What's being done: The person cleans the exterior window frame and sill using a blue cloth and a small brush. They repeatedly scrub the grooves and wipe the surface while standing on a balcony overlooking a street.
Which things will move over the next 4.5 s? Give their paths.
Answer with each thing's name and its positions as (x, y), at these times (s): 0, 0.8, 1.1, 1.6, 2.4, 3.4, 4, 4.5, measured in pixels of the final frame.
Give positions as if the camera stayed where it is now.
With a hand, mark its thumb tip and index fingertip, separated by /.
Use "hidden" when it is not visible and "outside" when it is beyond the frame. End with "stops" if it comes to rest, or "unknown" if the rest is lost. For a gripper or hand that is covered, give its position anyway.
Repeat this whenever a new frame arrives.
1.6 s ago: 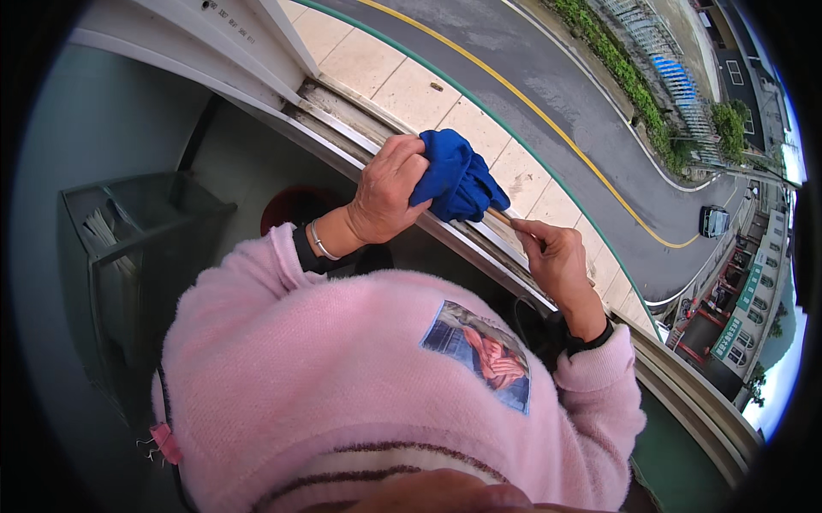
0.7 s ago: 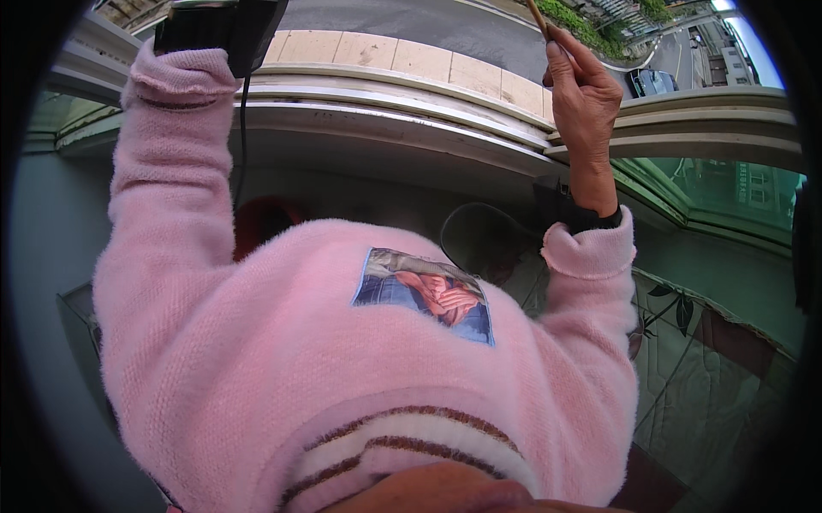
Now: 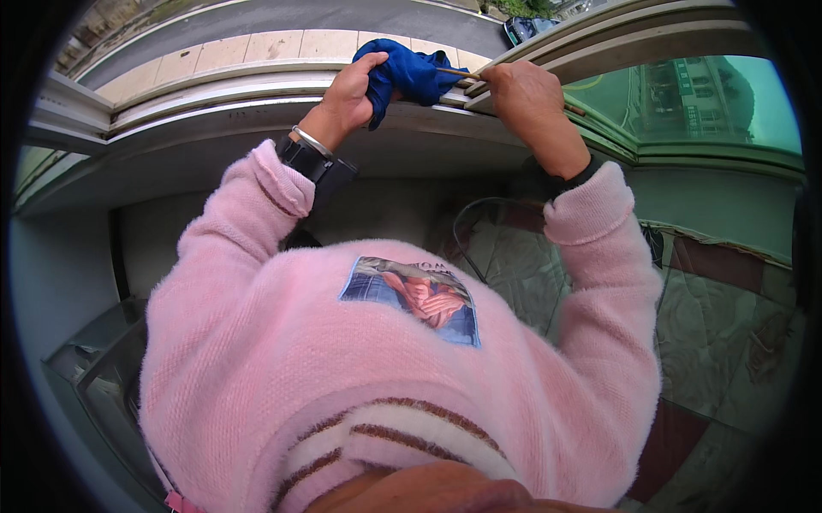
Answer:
blue cloth: (408, 74) (413, 83) (423, 92) (409, 92) (385, 103) (364, 82) (350, 74) (341, 64)
thin wooden brush stick: (480, 77) (515, 79) (514, 85) (476, 62) (461, 57) (438, 38) (436, 27) (433, 24)
left hand: (385, 52)/(395, 51) (390, 59)/(402, 59) (405, 77)/(414, 75) (416, 90)/(423, 86) (378, 115)/(382, 115) (357, 86)/(357, 81) (338, 70)/(342, 68) (328, 61)/(337, 56)
right hand: (498, 85)/(491, 84) (487, 78)/(483, 80) (489, 87)/(489, 88) (454, 92)/(458, 94) (444, 93)/(448, 94) (419, 74)/(421, 75) (418, 65)/(419, 71) (418, 54)/(417, 55)

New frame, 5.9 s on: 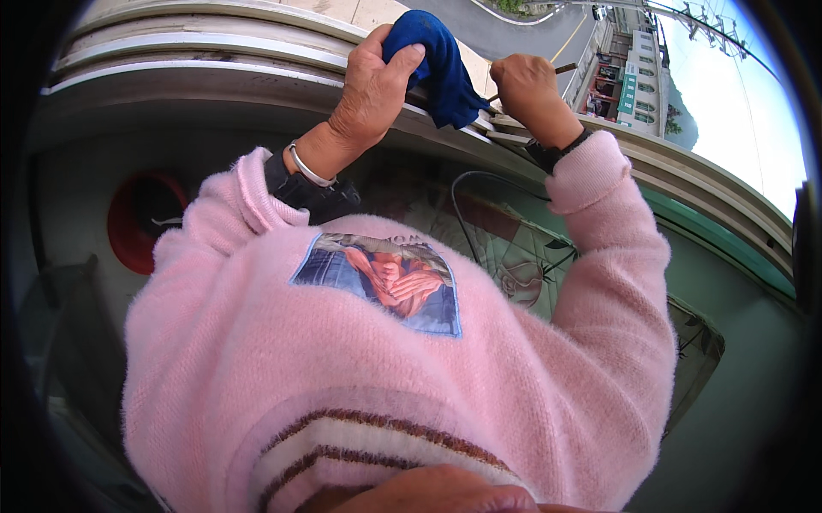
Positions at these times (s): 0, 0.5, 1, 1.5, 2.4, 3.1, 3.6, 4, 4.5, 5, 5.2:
blue cloth: (439, 67) (455, 98) (445, 102) (385, 53) (199, 25) outside (354, 3) (257, 25) (263, 30) (166, 36) (182, 14)
thin wooden brush stick: (530, 82) (498, 53) (507, 56) (498, 52) outside outside (424, 35) (434, 45) (407, 3) outside outside
left hand: (424, 51)/(430, 44) (438, 79)/(437, 76) (428, 116)/(415, 116) (330, 18)/(343, 10) (184, 48)/(139, 33) outside (268, 0)/outside (164, 42)/(160, 29) (191, 37)/(181, 23) (165, 63)/(158, 63) (193, 41)/(181, 43)
right hand: (510, 82)/(507, 84) (474, 83)/(476, 88) (478, 85)/(482, 88) (483, 66)/(478, 61) (295, 5)/(281, 4) outside (432, 40)/(422, 33) (445, 48)/(432, 40) outside outside outside

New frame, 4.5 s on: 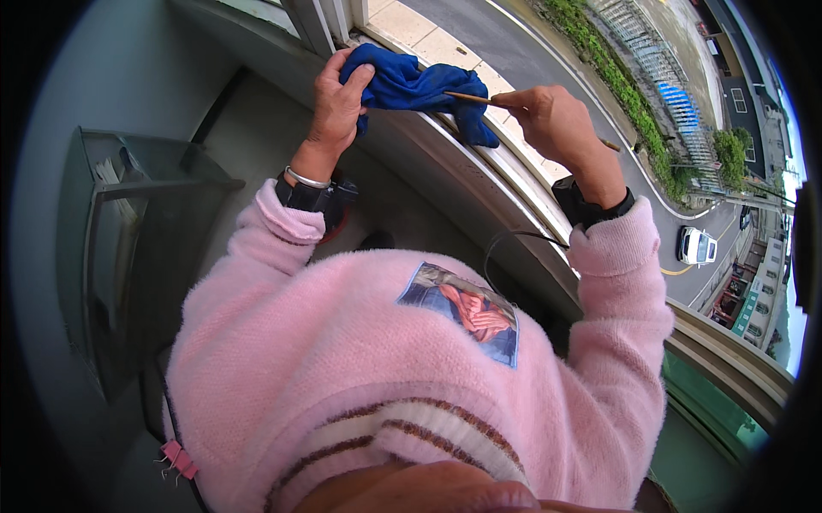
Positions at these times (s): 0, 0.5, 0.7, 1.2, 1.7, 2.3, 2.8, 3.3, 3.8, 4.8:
blue cloth: (417, 88) (359, 57) (371, 47) (663, 156) (534, 158) (464, 88) (469, 90) (463, 82) (484, 91) (450, 97)
thin wooden brush stick: (527, 112) (445, 61) (416, 39) (686, 193) (597, 169) (508, 62) (515, 59) (507, 50) (494, 57) (431, 46)
left hand: (370, 65)/(369, 53) (350, 73)/(348, 71) (370, 67)/(364, 66) (634, 120)/(629, 113) (494, 89)/(487, 76) (446, 77)/(437, 36) (449, 94)/(451, 51) (445, 76)/(446, 35) (461, 90)/(472, 51) (420, 96)/(423, 61)
right hand: (517, 105)/(501, 94) (391, 47)/(390, 46) (411, 41)/(399, 30) (683, 196)/(687, 178) (603, 178)/(591, 159) (470, 51)/(443, 41) (474, 46)/(450, 37) (477, 43)/(444, 35) (491, 58)/(462, 49) (448, 54)/(425, 50)

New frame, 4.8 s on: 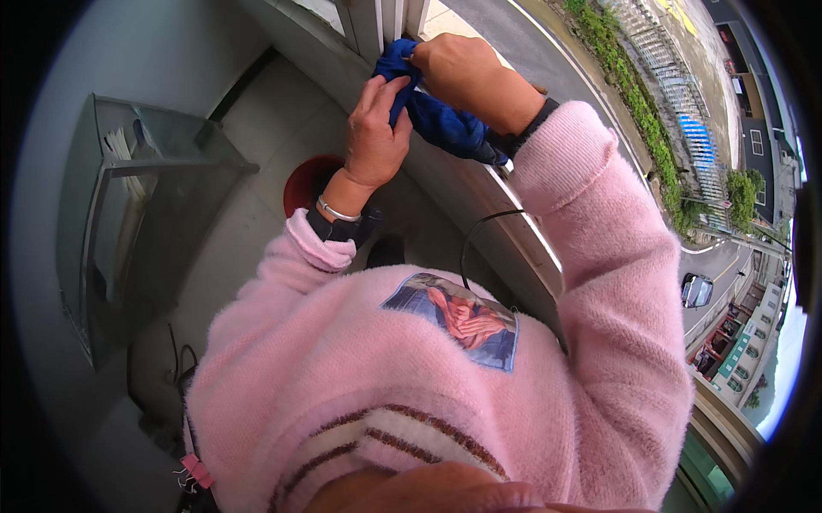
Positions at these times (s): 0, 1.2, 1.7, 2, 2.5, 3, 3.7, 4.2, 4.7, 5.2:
blue cloth: (430, 113) (420, 108) (418, 107) (442, 126) (476, 180) (571, 128) (632, 247) (563, 242) (484, 146) (381, 52)
thin wooden brush stick: (419, 60) (491, 87) hidden hidden hidden (613, 239) (614, 307) (590, 300) (539, 203) (465, 95)
left hand: (402, 109)/(407, 76) (397, 113)/(405, 82) (393, 108)/(395, 79) (399, 113)/(409, 91) (448, 155)/(451, 145) (630, 70)/(631, 74) (671, 163)/(680, 185) (550, 214)/(563, 194) (439, 120)/(447, 108) (379, 81)/(366, 54)
right hand: (434, 70)/(413, 64) (435, 79)/(413, 65) (436, 77)/(413, 67) (507, 143)/(470, 121) (525, 206)/(502, 184) (607, 261)/(616, 242) (601, 325)/(613, 310) (595, 309)/(590, 295) (544, 209)/(531, 194) (412, 61)/(403, 55)

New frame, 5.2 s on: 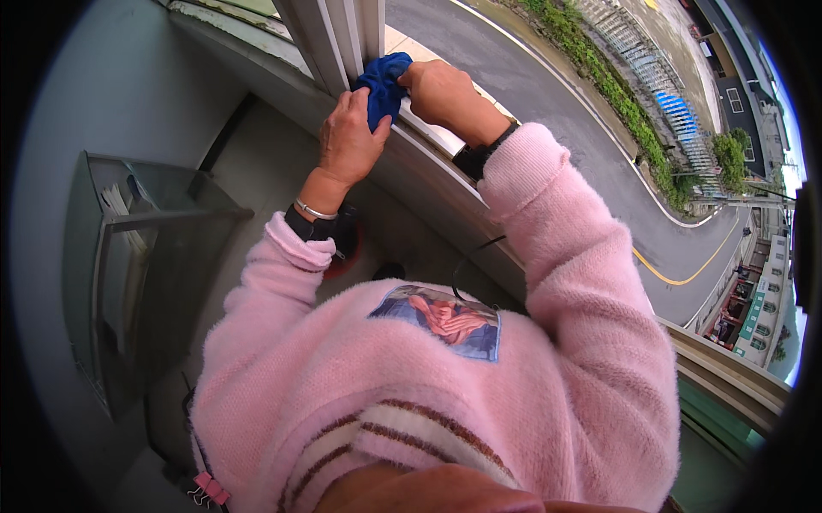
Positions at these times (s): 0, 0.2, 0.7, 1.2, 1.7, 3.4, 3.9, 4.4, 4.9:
blue cloth: (383, 85) (396, 73) (630, 198) (583, 269) (593, 279) (411, 96) hidden hidden hidden
thin wooden brush stick: (474, 121) (432, 83) (658, 196) (616, 350) (637, 341) (485, 137) (585, 196) (653, 249) (646, 354)
left hand: (384, 115)/(368, 88) (402, 76)/(393, 62) (670, 80)/(688, 106) (588, 220)/(593, 230) (597, 236)/(601, 238) (418, 6)/outside outside unknown
right hand: (415, 91)/(404, 86) (429, 80)/(413, 68) (653, 195)/(660, 173) (617, 344)/(614, 331) (617, 325)/(615, 324) (437, 128)/(426, 124) (513, 61)/(505, 39) (650, 263)/(654, 246) (634, 335)/(630, 334)

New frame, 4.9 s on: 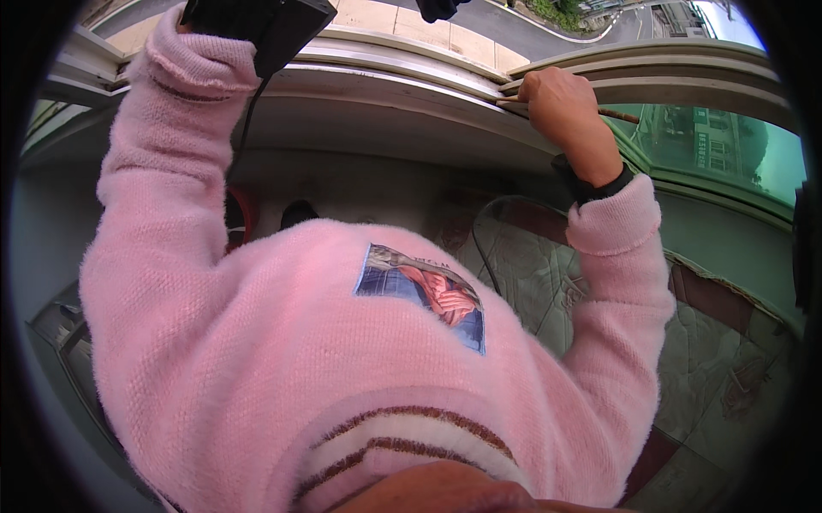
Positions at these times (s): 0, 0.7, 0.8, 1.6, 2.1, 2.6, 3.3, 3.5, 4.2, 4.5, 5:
thin wooden brush stick: (568, 108) (546, 67) (549, 77) (521, 201) (515, 156) (490, 103) (545, 79) (507, 81) (496, 50) (490, 54) (465, 75)
right hand: (533, 92)/(528, 96) (508, 80)/(506, 82) (520, 78)/(512, 82) (523, 190)/(512, 171) (526, 149)/(526, 137) (489, 117)/(482, 97) (517, 79)/(518, 79) (489, 88)/(493, 87) (465, 55)/(457, 66) (463, 59)/(455, 73) (475, 63)/(457, 72)

